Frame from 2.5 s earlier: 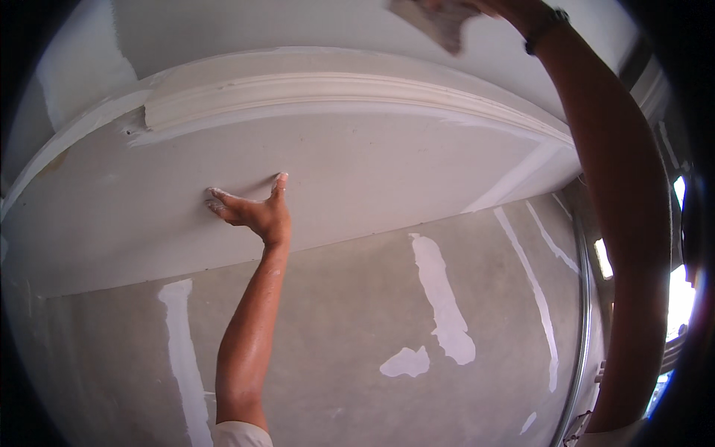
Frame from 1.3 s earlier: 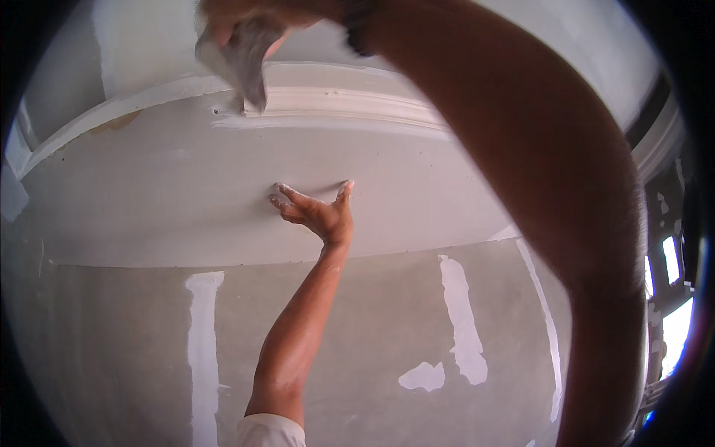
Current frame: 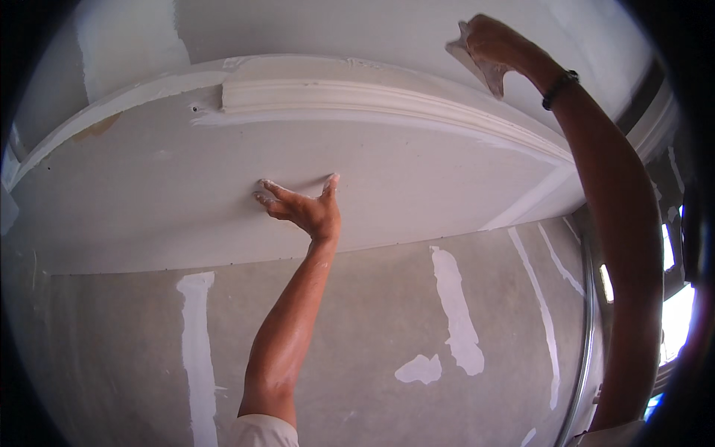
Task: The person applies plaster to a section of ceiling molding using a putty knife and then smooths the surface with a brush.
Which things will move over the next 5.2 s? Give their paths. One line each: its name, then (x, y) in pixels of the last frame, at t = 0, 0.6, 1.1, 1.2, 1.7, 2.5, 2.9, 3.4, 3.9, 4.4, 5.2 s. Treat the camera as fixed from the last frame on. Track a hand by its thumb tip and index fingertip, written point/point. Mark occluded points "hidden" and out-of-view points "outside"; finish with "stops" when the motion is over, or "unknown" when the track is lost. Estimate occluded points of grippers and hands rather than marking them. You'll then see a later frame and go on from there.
metal putty knife: (478, 65) (332, 48) (463, 76) (427, 65) (360, 10) (255, 57) (380, 7) (338, 56) (282, 45) (303, 60) (577, 195)
right hand: (478, 54)/(475, 49) (314, 30)/(312, 22) (454, 56)/(450, 44) (427, 52)/(426, 43) outside (244, 26)/(248, 28) outside (330, 28)/(335, 30) (321, 2)/(298, 15) (341, 50)/(322, 56) (595, 201)/(578, 197)

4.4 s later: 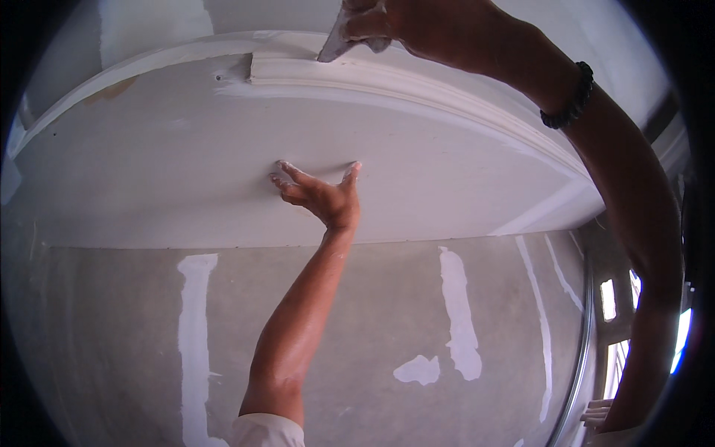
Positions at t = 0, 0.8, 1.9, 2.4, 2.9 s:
metal putty knife: (338, 40) (592, 207) hidden hidden outside
right hand: (379, 35)/(359, 39) (609, 215)/(593, 209) unknown

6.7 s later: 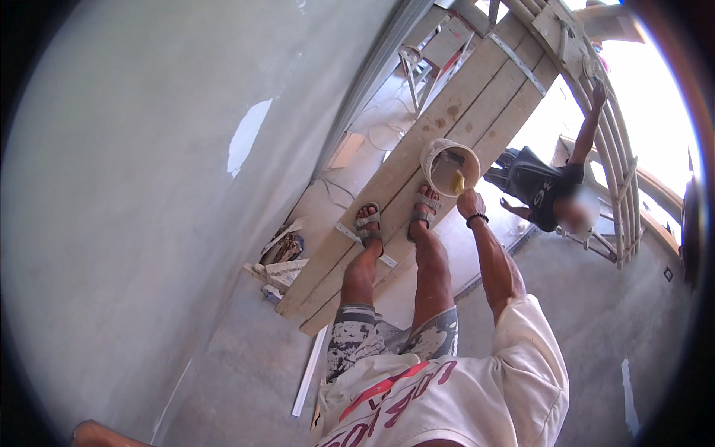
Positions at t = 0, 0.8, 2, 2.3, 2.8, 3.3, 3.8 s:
yellow paintbrush with red-tipped handle: (459, 183) (451, 196) outside (182, 426) (182, 406) (197, 397) (216, 399)
right hand: (463, 196)/(463, 198) (465, 220)/(458, 222) outside outside (191, 438)/(182, 420) (209, 419)/(202, 416) (243, 415)/(239, 410)

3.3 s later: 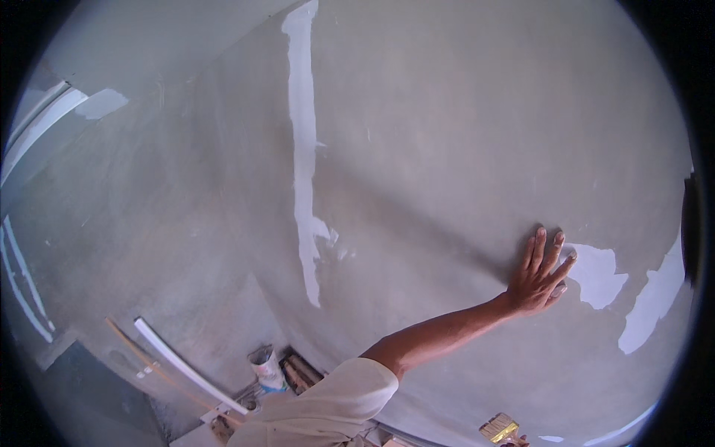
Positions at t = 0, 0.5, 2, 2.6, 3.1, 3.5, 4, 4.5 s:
yellow paintbrush with red-tipped handle: (502, 430) (473, 437) hidden hidden hidden hidden hidden hidden
left hand: (561, 286)/(573, 254) (540, 288)/(560, 251) unknown
right hand: (525, 446)/(522, 441) outside unknown

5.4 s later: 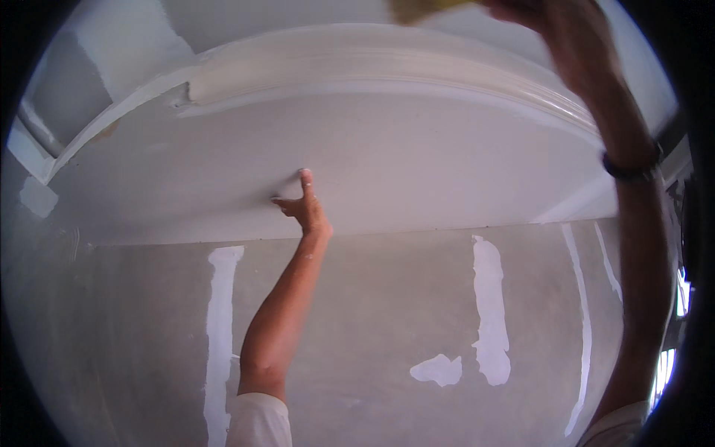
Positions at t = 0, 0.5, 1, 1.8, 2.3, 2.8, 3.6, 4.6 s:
yellow paintbrush with red-tipped handle: (433, 8) (438, 31) outside (583, 44) (497, 34) (548, 54) (612, 94) hidden
left hand: (305, 171)/(271, 201) (307, 167)/(277, 201) (307, 167)/(273, 201) (314, 167)/(280, 199) (297, 170)/(267, 202) (303, 169)/(271, 200) (293, 169)/(264, 200) (291, 168)/(268, 192)
right hand: outside outside/(472, 0) outside (597, 25)/(590, 23) (510, 6)/(501, 13) outside (640, 119)/(636, 104) (623, 127)/(621, 119)

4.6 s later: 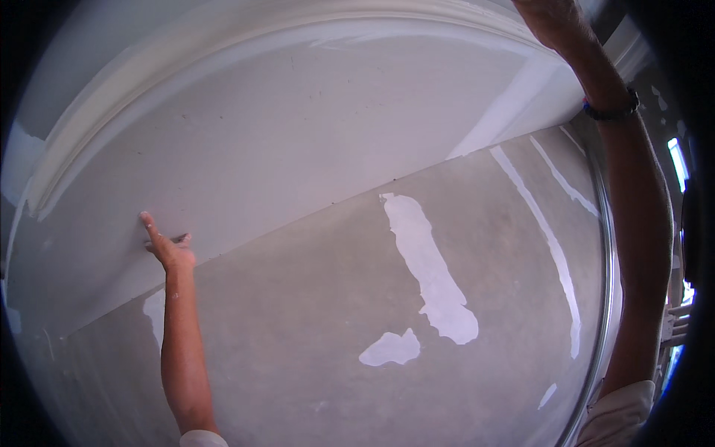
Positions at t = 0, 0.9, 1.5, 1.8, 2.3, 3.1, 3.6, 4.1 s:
yellow paintbrush with red-tipped handle: hidden (564, 34) (469, 12) (89, 175) (530, 30) (317, 27) (55, 110) outside
left hand: (145, 209)/(150, 234) (144, 208)/(148, 230) (147, 209)/(148, 243) (150, 206)/(153, 242) (157, 199)/(157, 236) (153, 204)/(156, 241) (155, 201)/(158, 239) (159, 201)/(158, 237)
right hand: outside (579, 40)/(574, 33) (532, 58)/(526, 40) (103, 179)/(96, 159) (550, 57)/(547, 39) (370, 53)/(360, 42) unknown

